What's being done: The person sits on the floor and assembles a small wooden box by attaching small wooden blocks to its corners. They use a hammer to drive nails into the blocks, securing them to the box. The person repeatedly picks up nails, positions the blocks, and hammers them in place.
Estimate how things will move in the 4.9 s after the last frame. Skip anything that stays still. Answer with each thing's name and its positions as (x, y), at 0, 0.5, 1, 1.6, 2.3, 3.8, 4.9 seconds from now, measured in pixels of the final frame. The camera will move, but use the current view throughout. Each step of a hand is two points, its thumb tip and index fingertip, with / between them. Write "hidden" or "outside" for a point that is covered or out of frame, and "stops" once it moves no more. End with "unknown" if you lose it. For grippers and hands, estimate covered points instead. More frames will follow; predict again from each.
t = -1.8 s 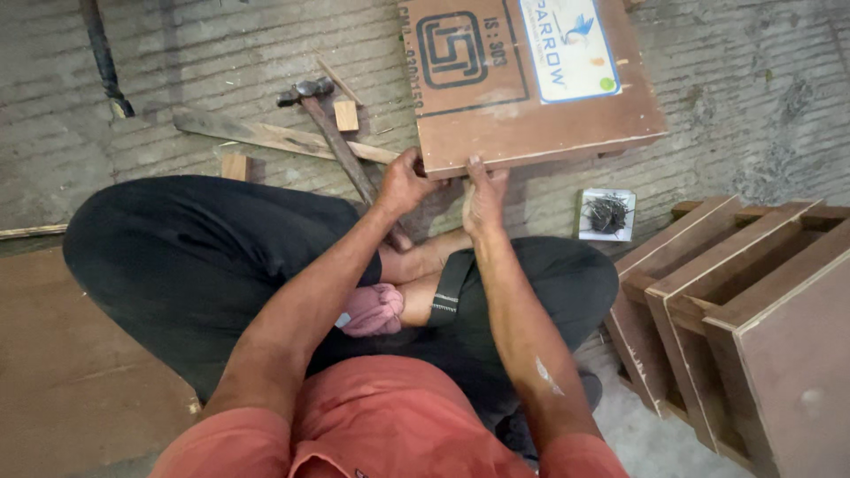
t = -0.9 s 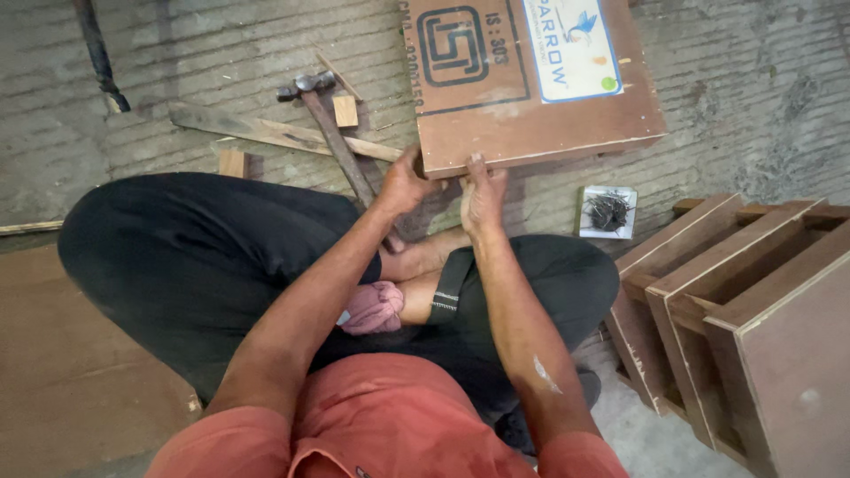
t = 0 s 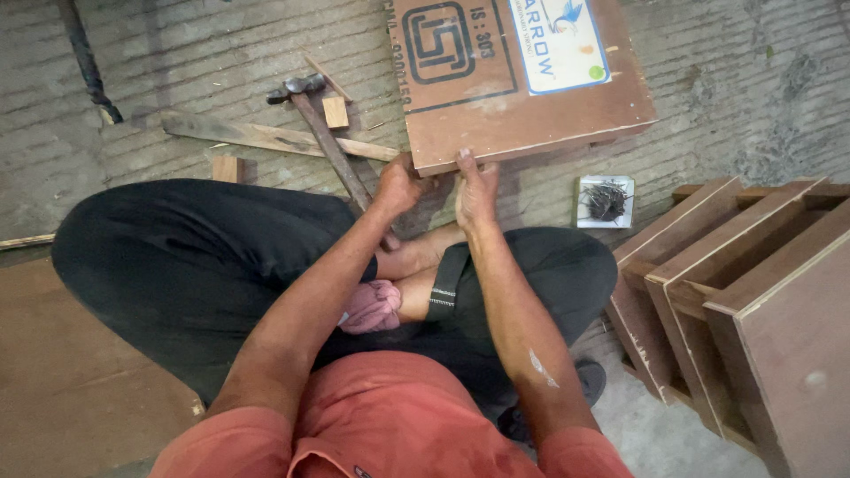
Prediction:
plywood box with printed logo and sticker: (517, 56) (516, 53) (517, 54) (515, 58) (507, 66) (510, 89) (507, 87)
left hand: (434, 182)/(428, 166) (439, 187)/(425, 155) (443, 184)/(427, 149) (434, 187)/(429, 161) (420, 154)/(410, 134) (443, 155)/(405, 106) (432, 156)/(400, 115)

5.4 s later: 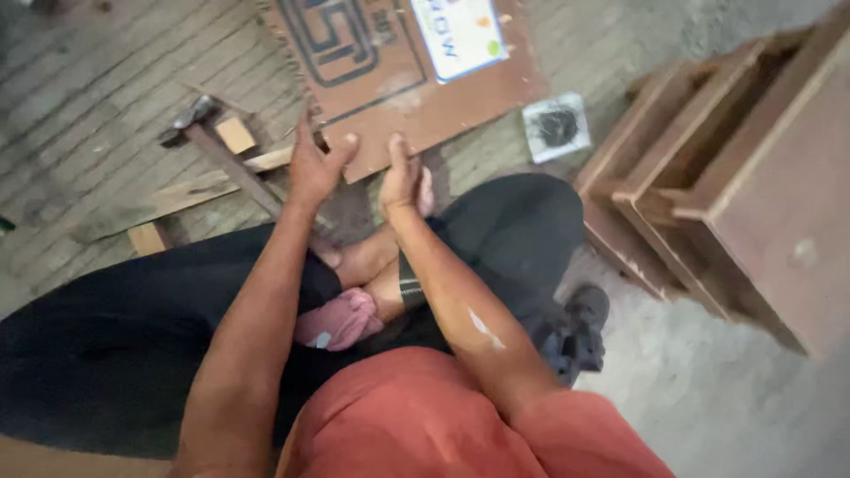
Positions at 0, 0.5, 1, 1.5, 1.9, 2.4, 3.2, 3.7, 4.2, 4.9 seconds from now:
plywood box with printed logo and sticker: (405, 50) (384, 44) (382, 53) (388, 50) (388, 52) (399, 52) (403, 41) stops
left hand: (354, 138)/(311, 98) (343, 137)/(292, 102) (338, 139)/(291, 106) (344, 139)/(297, 102) (343, 139)/(298, 104) (351, 133)/(304, 98) stops
right hand: (400, 124)/(398, 111) (439, 169)/(447, 134) (536, 144)/(542, 129) (547, 129)/(545, 119) (546, 137)/(556, 115) (520, 133)/(531, 97) (370, 139)/(368, 107) (367, 141)/(380, 88) (372, 139)/(371, 105) (371, 146)/(371, 120)

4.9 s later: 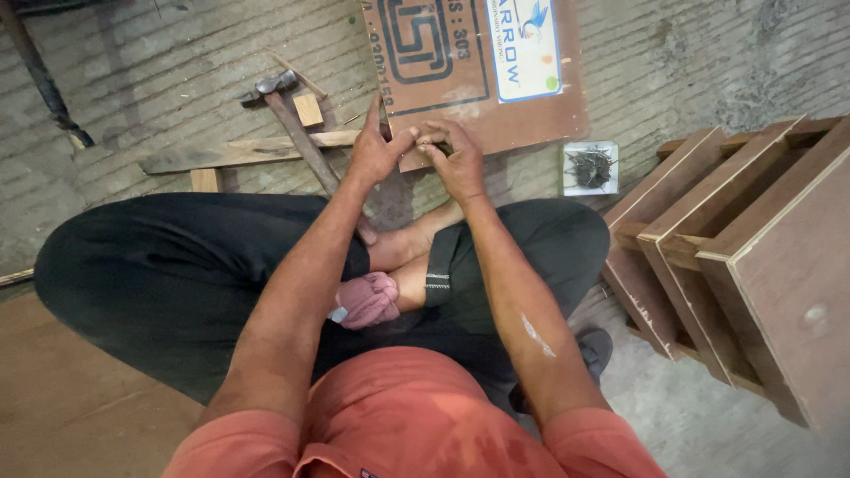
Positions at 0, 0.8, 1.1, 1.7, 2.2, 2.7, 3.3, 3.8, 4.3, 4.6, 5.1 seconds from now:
plywood box with printed logo and sticker: (475, 58) (476, 78) (476, 78) (476, 78) (476, 78) (476, 78) (476, 76) (472, 68) (471, 77) (468, 77) (464, 74)
hammer with wooden handle: (305, 149) (300, 156) (300, 179) (368, 220) (389, 208) (383, 204) (377, 200) (376, 200) (374, 204) (399, 214) (405, 178)
left hand: (413, 132)/(375, 91) (327, 156)/(278, 120) (312, 185)/(266, 134) (372, 247)/(354, 205) (383, 241)/(368, 197) (380, 227)/(364, 190) (372, 225)/(357, 191) (374, 224)/(357, 187) (371, 225)/(360, 194) (384, 247)/(376, 204) (382, 252)/(377, 194)
right hand: (424, 148)/(430, 125) (417, 145)/(421, 126) (415, 147)/(421, 130) (415, 146)/(419, 128) (415, 149)/(420, 127) (419, 148)/(420, 122) (436, 145)/(513, 152) (443, 135)/(455, 134) (432, 137)/(443, 131) (431, 140)/(435, 130) (427, 140)/(433, 134)

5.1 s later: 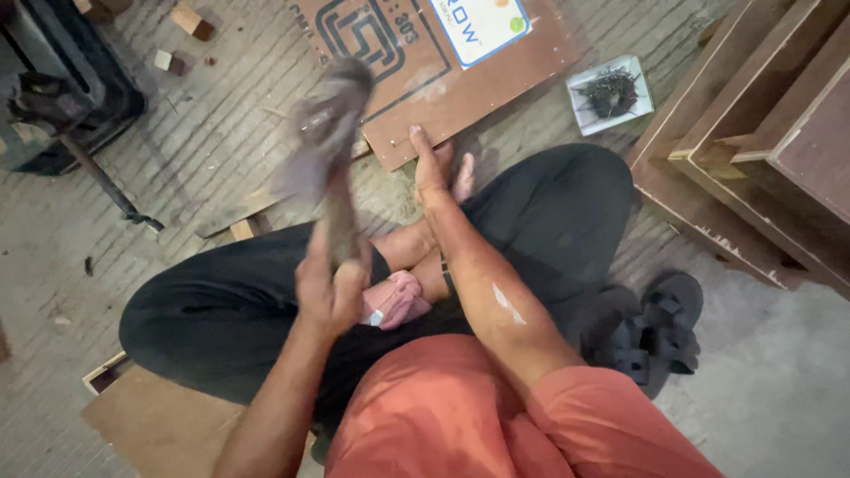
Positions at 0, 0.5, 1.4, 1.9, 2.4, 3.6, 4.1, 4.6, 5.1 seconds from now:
plywood box with printed logo and sticker: (430, 46) (431, 42) (429, 35) (430, 44) (429, 37) (419, 24) stops
hammer with wooden handle: (335, 179) (281, 216) (174, 232) (284, 232) (340, 202) (311, 180) stops
left hand: (351, 252)/(335, 200) (350, 257)/(343, 219) (330, 273)/(333, 262) (356, 284)/(344, 247) (360, 243)/(345, 221) (347, 210)/(321, 182) (350, 210)/(327, 182) stops
right hand: (415, 126)/(425, 117) (415, 126)/(428, 115) (415, 128)/(428, 117) (414, 129)/(426, 117) (415, 124)/(424, 112) (625, 68)/(628, 58) (602, 88)/(596, 72) (605, 66)/(616, 61) (620, 52)/(626, 52)

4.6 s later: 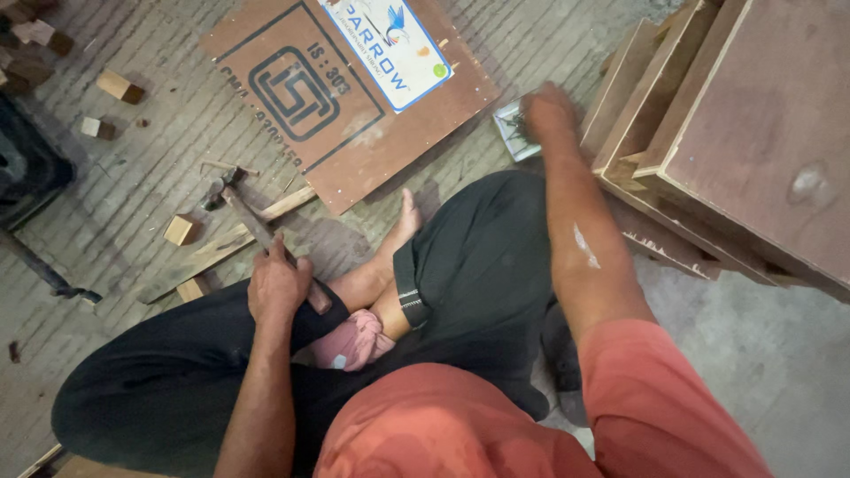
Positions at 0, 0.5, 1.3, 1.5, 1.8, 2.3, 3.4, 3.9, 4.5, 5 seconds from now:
plywood box with printed logo and sticker: (348, 82) (348, 82) (350, 67) (351, 65) (344, 64) (360, 62) (353, 65) outside outside (358, 52)
left hand: (303, 259)/(277, 232) (307, 257)/(279, 231) (303, 138)/(297, 134) (310, 142)/(308, 135) (360, 152)/(352, 152) (312, 152)/(315, 152) (313, 168)/(311, 163) outside (544, 36)/outside (361, 166)/(316, 137)
right hand: (526, 101)/(536, 96) (536, 89)/(541, 89) (441, 122)/(441, 116) (449, 111)/(447, 105) (439, 73)/(437, 63) (432, 103)/(428, 102) (438, 70)/(445, 64) (541, 67)/(557, 39) (554, 84)/(554, 72) (436, 140)/(436, 139)

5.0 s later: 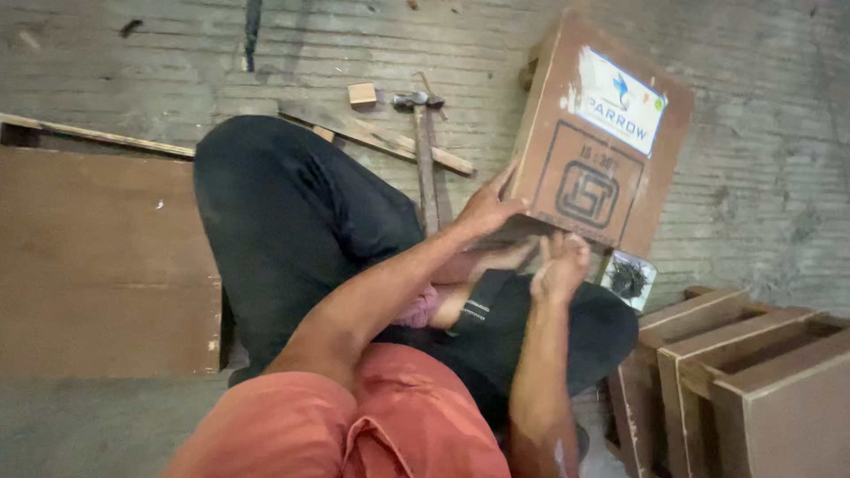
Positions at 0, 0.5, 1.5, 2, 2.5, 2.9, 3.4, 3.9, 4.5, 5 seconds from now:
plywood box with printed logo and sticker: (600, 139) (591, 122) (585, 139) (585, 139) (585, 139) (585, 139) (585, 139) (585, 139) (585, 139) (586, 150)
long wooden block: (323, 133) (323, 133) (323, 133) (321, 142) (259, 41) (478, 220) (490, 215) (478, 208) (479, 208) (491, 207)
left hand: (530, 203)/(518, 153) (511, 182)/(490, 140) (242, 116)/(238, 96) (323, 169)/(319, 148) (227, 74)/(203, 24) (485, 223)/(493, 202) (459, 226)/(460, 219) (424, 162)/(429, 153) (454, 168)/(457, 163) (499, 162)/(495, 162)
right hand: (574, 234)/(573, 233) (555, 215)/(552, 211) (554, 209)/(548, 208) (544, 212)/(544, 209) (520, 211)/(519, 207) (515, 219)/(512, 217) (464, 231)/(466, 223) (472, 226)/(493, 207) (480, 214)/(489, 202) (498, 190)/(508, 179)

